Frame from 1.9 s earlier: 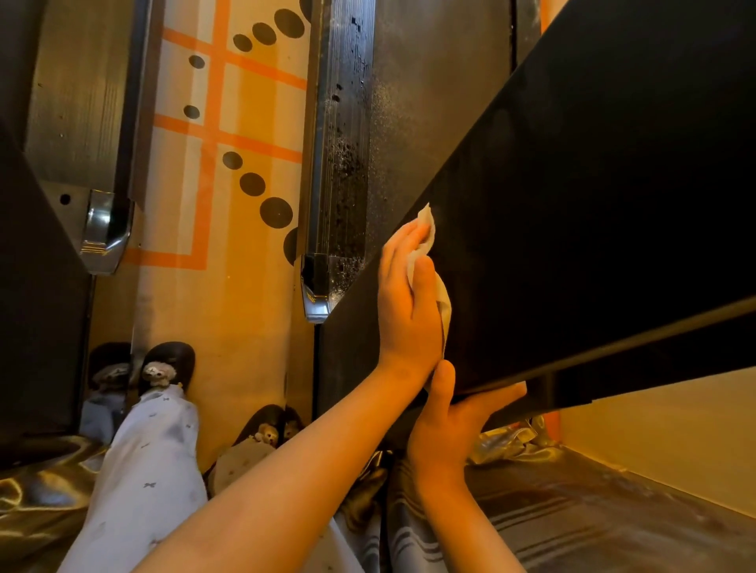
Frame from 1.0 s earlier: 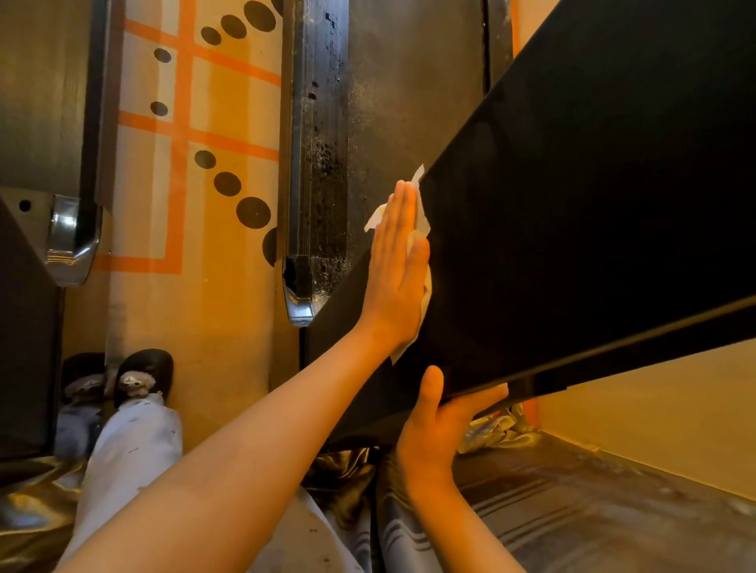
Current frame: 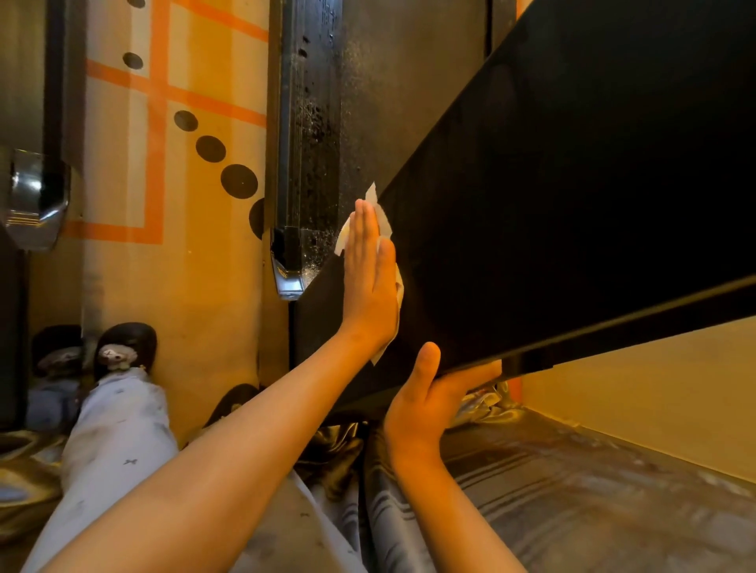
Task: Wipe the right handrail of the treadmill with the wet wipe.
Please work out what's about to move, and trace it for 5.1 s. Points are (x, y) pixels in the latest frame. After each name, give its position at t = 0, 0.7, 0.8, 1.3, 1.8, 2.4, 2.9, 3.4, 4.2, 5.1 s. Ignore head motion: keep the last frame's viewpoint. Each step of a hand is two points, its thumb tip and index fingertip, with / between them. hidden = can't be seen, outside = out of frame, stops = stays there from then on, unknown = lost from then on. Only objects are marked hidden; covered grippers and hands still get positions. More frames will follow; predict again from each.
white wet wipe: (378, 260) (405, 206) (400, 213) (375, 271) (367, 271) (363, 249) (350, 319) (339, 284) (337, 312) (325, 274)
left hand: (390, 232)/(364, 203) (411, 149)/(423, 180) (405, 154)/(415, 186) (398, 264)/(373, 226) (380, 252)/(358, 218) (359, 212)/(371, 212) (374, 312)/(344, 280) (353, 268)/(328, 250) (351, 303)/(330, 278) (329, 255)/(315, 247)
right hand: (432, 341)/(486, 333) (435, 339)/(497, 338) (431, 345)/(497, 340) (455, 330)/(524, 316) (468, 324)/(511, 309) (465, 327)/(498, 314) (458, 333)/(505, 319) (458, 332)/(508, 320) (395, 357)/(446, 346) (401, 341)/(466, 357)

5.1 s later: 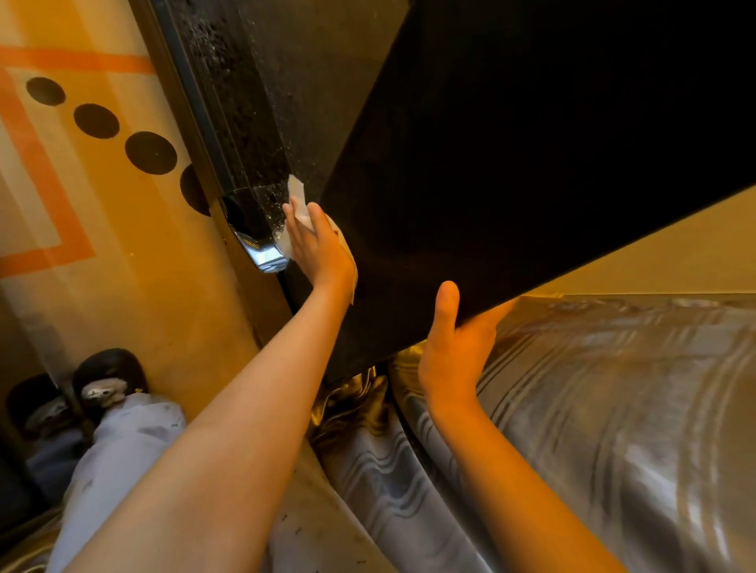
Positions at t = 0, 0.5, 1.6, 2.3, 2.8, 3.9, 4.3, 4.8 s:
white wet wipe: (310, 230) (306, 306) (315, 336) (306, 279) (341, 223) outside outside hidden
left hand: (309, 207)/(285, 202) (311, 284)/(286, 285) (317, 317)/(298, 319) (311, 255)/(287, 260) (361, 210)/(314, 191) outside outside unknown
right hand: (439, 276)/(500, 270) (440, 292)/(496, 278) (440, 293)/(495, 286) (452, 280)/(499, 274) (434, 283)/(498, 276) unknown

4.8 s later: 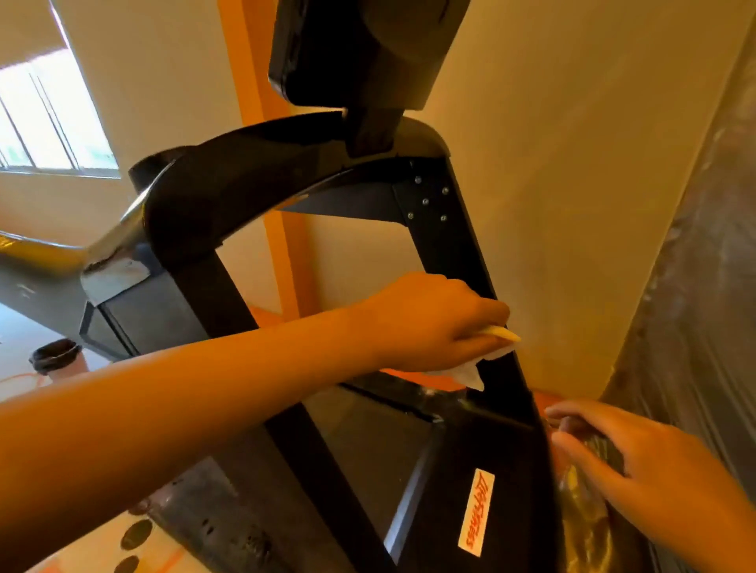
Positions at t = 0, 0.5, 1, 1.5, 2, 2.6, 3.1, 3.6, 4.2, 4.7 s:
white wet wipe: (478, 354) (374, 144) (291, 125) (295, 116) (274, 92) (190, 78) (64, 193) (56, 202) (6, 177) (13, 227)
left hand: (510, 333)/(491, 329) (414, 103)/(405, 114) (308, 99)/(314, 115) (297, 101)/(305, 113) (271, 76)/(278, 95) (151, 49)/(206, 59) outside/(40, 178) (13, 182)/(40, 180) (7, 161)/(41, 167) (39, 179)/(65, 151)
right hand: (572, 421)/(536, 416) (456, 201)/(439, 190) (309, 135)/(319, 132) (309, 132)/(326, 140) (278, 108)/(312, 124) (113, 87)/(172, 81) (63, 175)/(59, 180) (42, 224)/(39, 235) outside outside

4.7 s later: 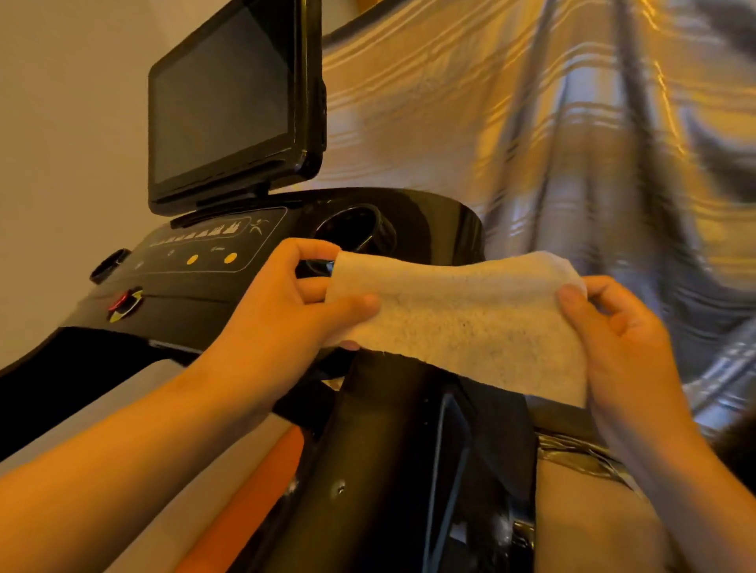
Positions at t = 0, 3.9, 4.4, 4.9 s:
white wet wipe: (461, 321) hidden hidden (392, 537)
left hand: (371, 295)/(352, 244) outside unknown

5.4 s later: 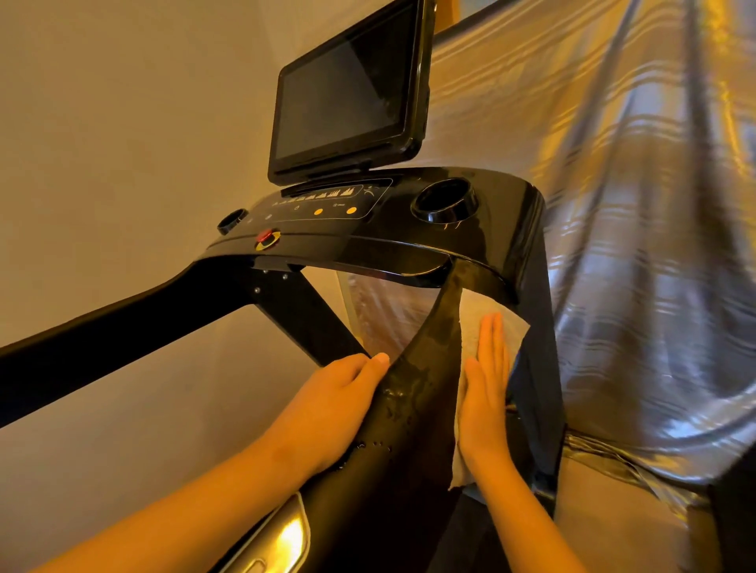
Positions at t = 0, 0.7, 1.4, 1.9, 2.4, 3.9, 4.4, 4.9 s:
white wet wipe: (480, 366) (456, 342) (488, 373) (504, 389) (491, 426) hidden (385, 408) (454, 367)
left hand: (382, 347)/(394, 381) (380, 348)/(392, 381) (390, 355)/(396, 386) (388, 361)/(393, 396) (384, 364)/(392, 392) (321, 516)/(322, 456) (323, 516)/(322, 450) (322, 523)/(319, 455)
right hand: (469, 354)/(496, 329) (440, 334)/(436, 301) unknown

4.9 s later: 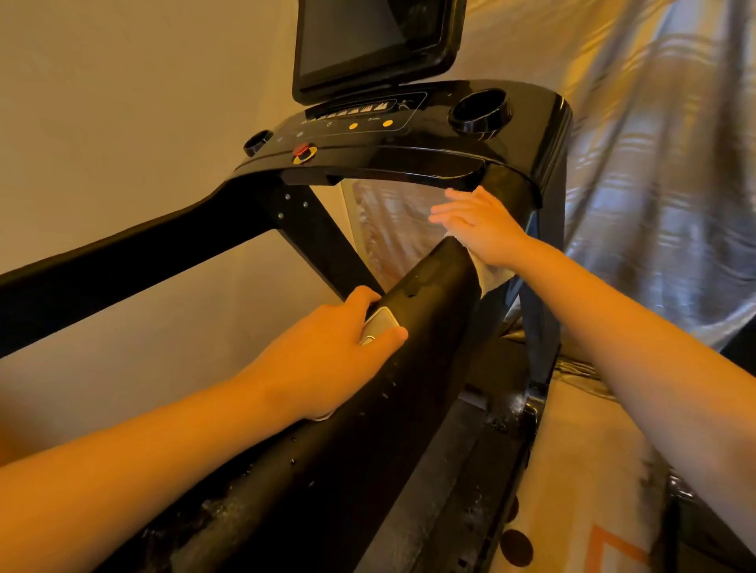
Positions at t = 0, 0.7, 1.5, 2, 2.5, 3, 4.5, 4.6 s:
white wet wipe: (484, 254) (451, 284) (488, 244) (452, 352) (506, 309) (498, 335) (490, 324) (488, 325)
left hand: (406, 321)/(392, 293) (402, 327)/(385, 305) (405, 326)/(386, 307) (408, 320)/(384, 309) (412, 321)/(391, 307) (408, 319)/(390, 310) (406, 320)/(387, 304) (406, 320)/(387, 305)
right hand: (451, 212)/(430, 217) (422, 267)/(397, 252) (482, 221)/(500, 202) (456, 340)/(481, 302) (512, 281)/(513, 286) (492, 311)/(473, 310) (501, 303)/(483, 313) (501, 305)/(484, 313)

